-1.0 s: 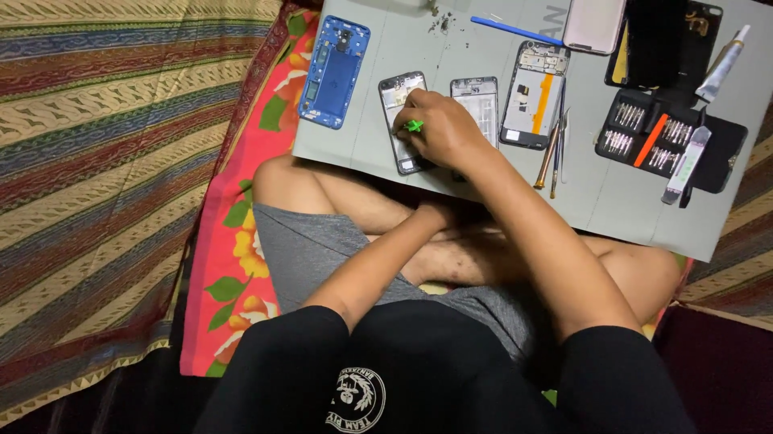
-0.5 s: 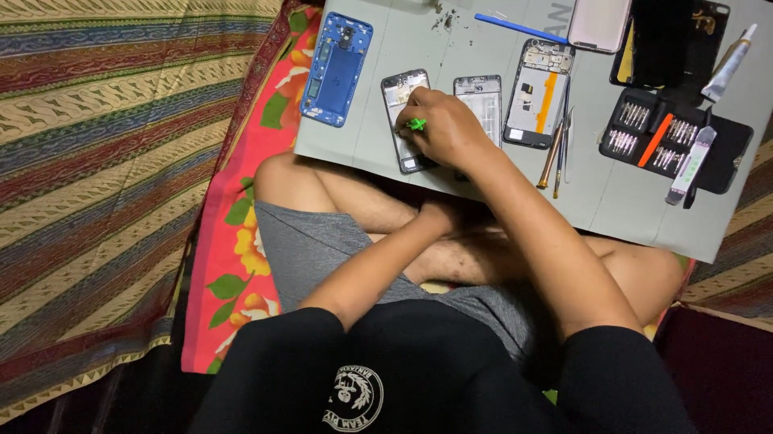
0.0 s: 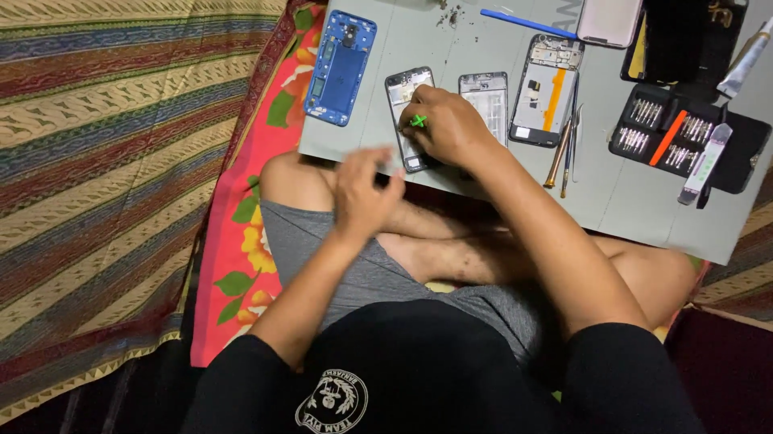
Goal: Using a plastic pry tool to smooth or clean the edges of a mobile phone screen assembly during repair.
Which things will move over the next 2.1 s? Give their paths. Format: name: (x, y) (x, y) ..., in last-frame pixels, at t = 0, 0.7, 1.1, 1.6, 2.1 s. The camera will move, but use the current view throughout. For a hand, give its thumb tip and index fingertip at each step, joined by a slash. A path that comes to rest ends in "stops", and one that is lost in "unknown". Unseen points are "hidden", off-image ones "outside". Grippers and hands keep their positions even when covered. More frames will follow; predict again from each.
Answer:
left hand: (401, 173)/(393, 155) (409, 163)/(390, 122) stops

